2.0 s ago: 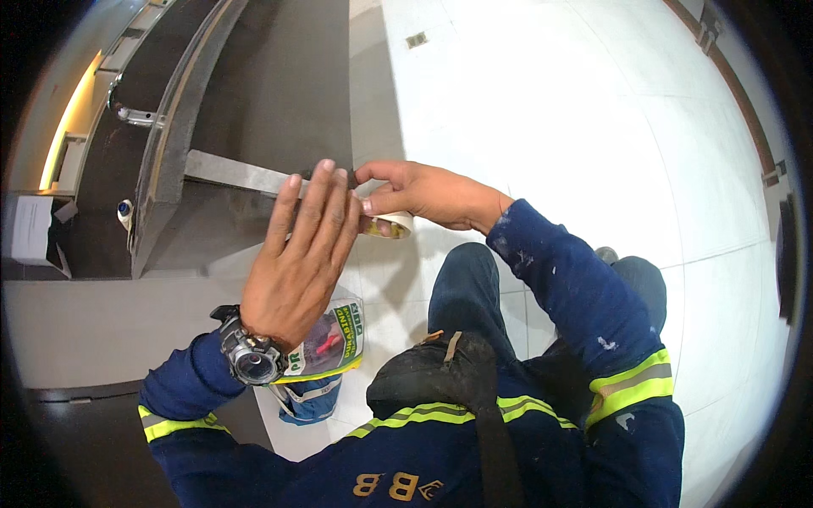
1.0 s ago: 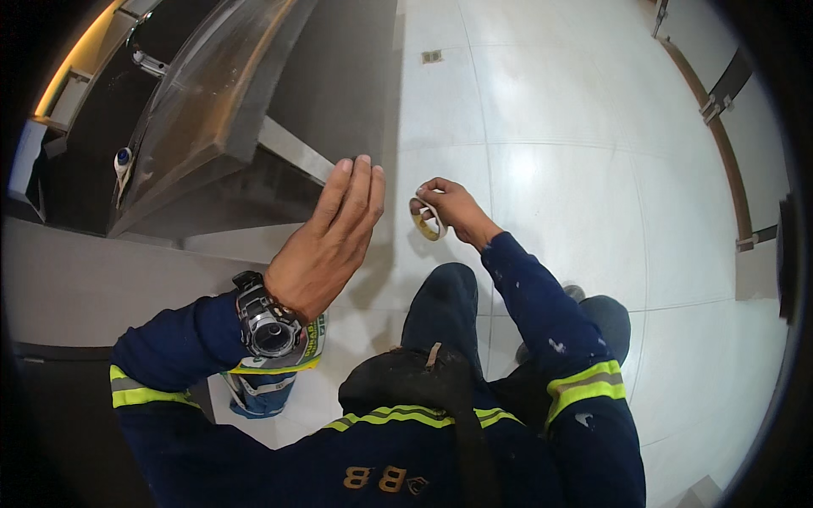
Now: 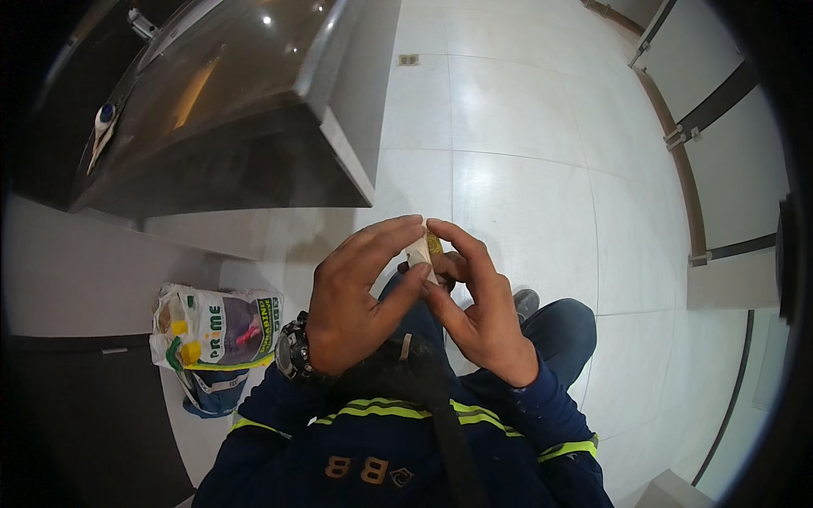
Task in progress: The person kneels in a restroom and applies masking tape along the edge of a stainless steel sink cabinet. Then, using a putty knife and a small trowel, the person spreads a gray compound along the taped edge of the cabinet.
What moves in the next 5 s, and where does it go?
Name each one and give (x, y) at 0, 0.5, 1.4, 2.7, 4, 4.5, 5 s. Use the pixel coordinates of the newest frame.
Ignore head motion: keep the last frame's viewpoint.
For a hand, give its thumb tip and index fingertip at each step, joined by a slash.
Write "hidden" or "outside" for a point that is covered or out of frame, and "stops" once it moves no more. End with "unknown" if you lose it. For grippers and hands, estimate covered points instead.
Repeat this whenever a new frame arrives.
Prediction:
roll of masking tape: (423, 253) (382, 268) (375, 278) hidden hidden hidden hidden
left hand: (422, 267)/(419, 231) (361, 257)/(355, 246) (232, 124)/(228, 94) (206, 98)/(211, 37) (262, 73)/(255, 12) (278, 78)/(274, 13) (288, 80)/(287, 15)
right hand: (426, 287)/(438, 219) (385, 316)/(397, 236) (364, 261)/(360, 242) (340, 165)/(358, 162) (341, 126)/(351, 146) (327, 127)/(333, 149) (324, 136)/(335, 153)

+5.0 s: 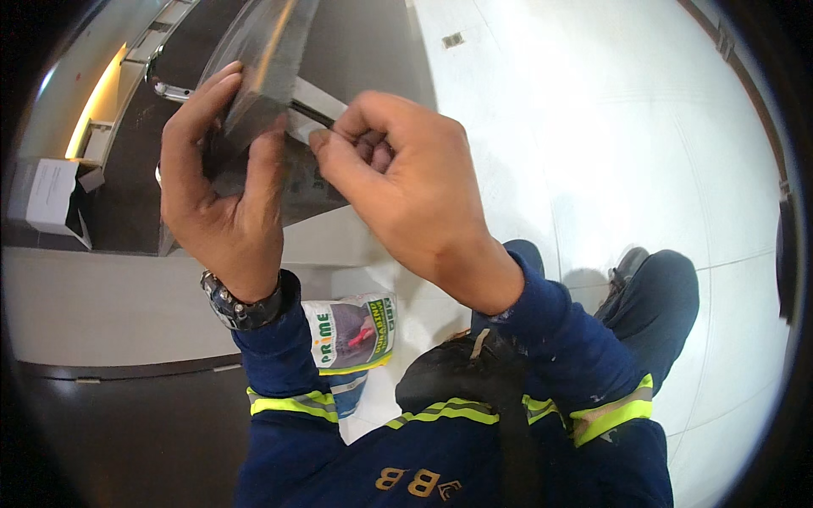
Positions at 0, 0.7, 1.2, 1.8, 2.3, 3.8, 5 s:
roll of masking tape: hidden (433, 214) (445, 206) (431, 204) (437, 204) (429, 202) (426, 196)
left hand: (272, 118)/(236, 76) (280, 111)/(248, 75) (272, 111)/(238, 73) (273, 112)/(241, 77) (286, 111)/(253, 73) (279, 103)/(251, 68) (261, 102)/(234, 72)
right hand: (324, 149)/(347, 158) (407, 199)/(426, 179) (411, 213)/(439, 186) (423, 193)/(435, 163) (426, 179)/(434, 161) (419, 178)/(427, 164) (418, 177)/(426, 168)

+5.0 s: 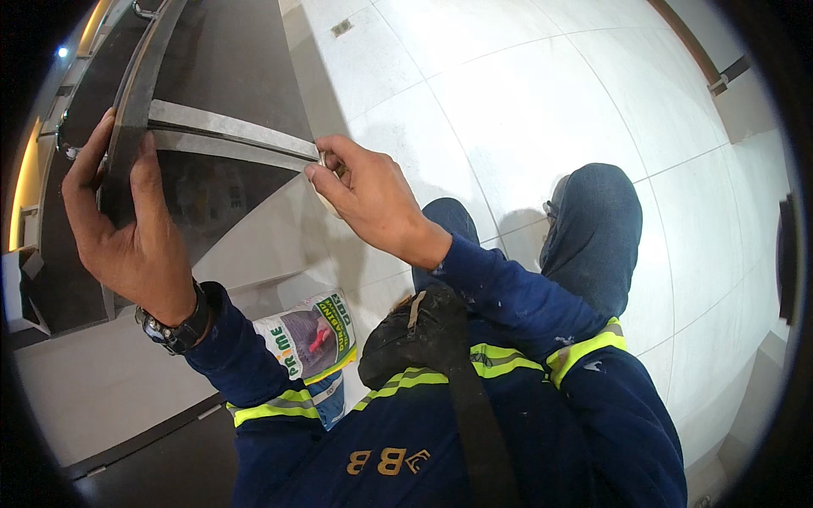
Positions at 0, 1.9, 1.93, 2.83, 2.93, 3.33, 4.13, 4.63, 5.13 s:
roll of masking tape: (329, 185) (315, 196) (316, 197) (336, 183) (337, 182) (330, 178) (305, 204) (311, 208) (316, 209)
left hand: (144, 144)/(115, 124) (308, 171)/(222, 139) (313, 169)/(222, 140) (332, 184)/(246, 163) (325, 192)/(240, 170) (297, 197)/(222, 179) (305, 164)/(240, 151) (325, 159)/(261, 139) (337, 167)/(266, 143)
right hand: (315, 170)/(324, 158) (326, 169)/(329, 145) (327, 169)/(328, 143) (334, 177)/(331, 176) (331, 182)/(329, 178) (328, 193)/(330, 189) (324, 174)/(330, 174) (333, 164)/(336, 165) (337, 169)/(342, 170)

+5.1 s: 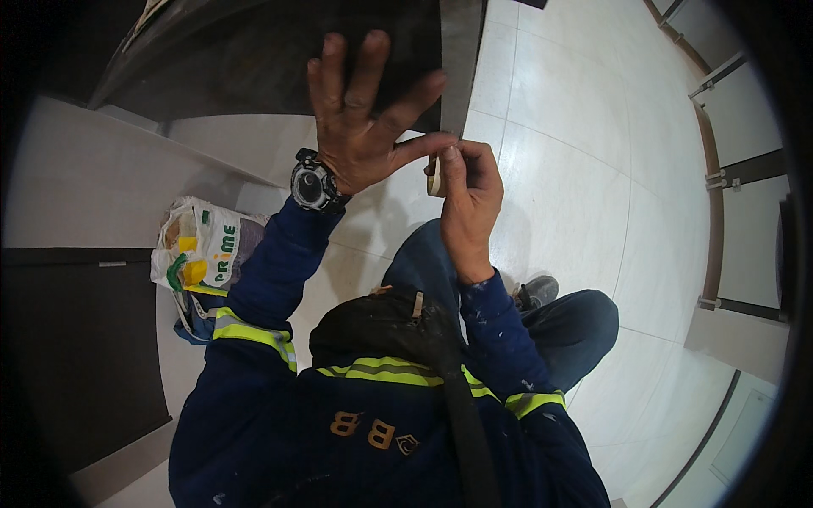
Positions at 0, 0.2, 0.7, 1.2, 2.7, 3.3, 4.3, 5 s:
roll of masking tape: (436, 174) (434, 172) (454, 177) hidden outside stops
wide metal scraper with white taped grip: (143, 28) (143, 28) (143, 28) (143, 28) hidden (129, 10) (336, 46) (474, 33)
small metal putty knife: hidden hidden (156, 12) (156, 12) (156, 12) (129, 47) (542, 103) (631, 107)
left hand: (442, 145)/(442, 81) (442, 146)/(439, 81) (449, 157)/(448, 101) (400, 179)/(380, 103) outside/(140, 19) (132, 24)/(126, 35) (234, 193)/(238, 89) (268, 89)/(391, 51)
right hand: (448, 149)/(442, 150) (448, 146)/(439, 146) (487, 156)/(478, 152) unknown

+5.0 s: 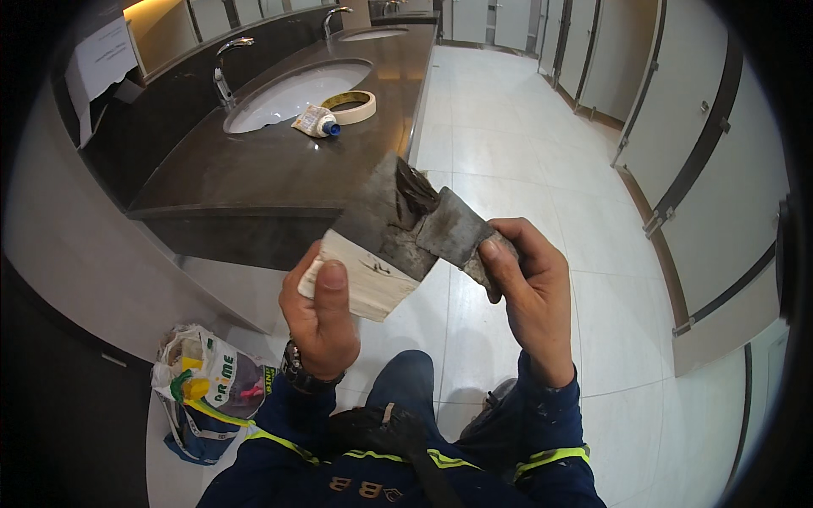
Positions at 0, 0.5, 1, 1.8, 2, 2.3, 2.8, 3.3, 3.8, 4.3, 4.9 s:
wide metal scraper with white taped grip: (375, 241) (423, 293) (423, 300) (403, 319) (402, 325) (383, 323) (207, 123) (210, 109) (215, 119) (228, 124) (230, 127)
small metal putty knife: (460, 240) (529, 220) (475, 303) (510, 283) (495, 299) (488, 298) (408, 238) (388, 237) (381, 233) (382, 232) (380, 218)
left hand: (317, 266)/(350, 246) (387, 297)/(402, 286) (381, 288)/(422, 281) (363, 309)/(394, 295) (369, 319)/(393, 298) (329, 303)/(355, 286) (165, 128)/(198, 103) (171, 113)/(206, 94) (188, 120)/(212, 84) (192, 115)/(224, 96) (194, 124)/(227, 100)
right hand: (486, 239)/(475, 240) (553, 236)/(536, 227) (501, 328)/(478, 297) (526, 308)/(503, 283) (521, 315)/(486, 302) (512, 317)/(481, 302) (424, 266)/(418, 232) (407, 267)/(404, 225) (402, 253)/(398, 214) (402, 249)/(400, 213) (394, 240)/(396, 202)

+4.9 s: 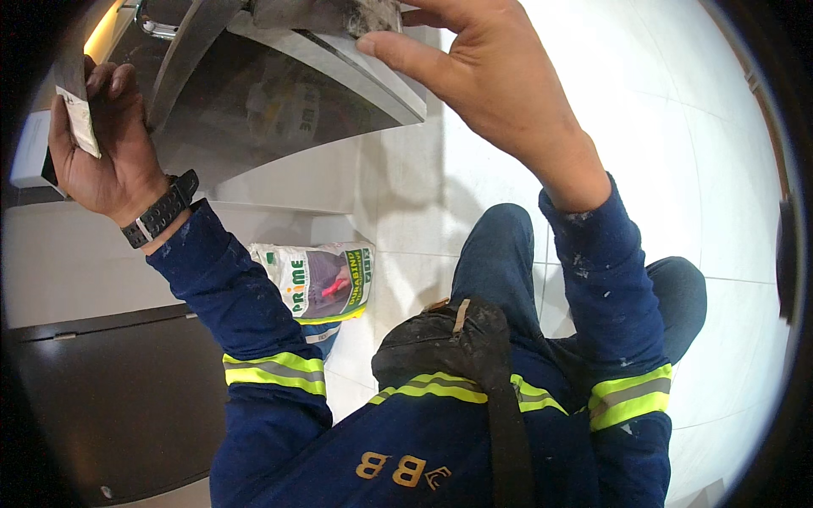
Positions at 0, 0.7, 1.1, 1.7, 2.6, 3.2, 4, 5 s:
wide metal scraper with white taped grip: (75, 89) (78, 94) (146, 96) (153, 96) (136, 60) (146, 52) (193, 41) (137, 47)
small metal putty knife: (328, 14) (364, 5) outside outside (377, 44) (457, 33) outside (412, 78)
left hand: (53, 123)/(70, 72) (55, 125)/(66, 85) (60, 161)/(87, 87) (74, 128)/(113, 65) (99, 92)/(96, 61) (111, 82)/(100, 56) (91, 68)/(147, 10) unknown
right hand: (378, 38)/outside (408, 33)/outside unknown

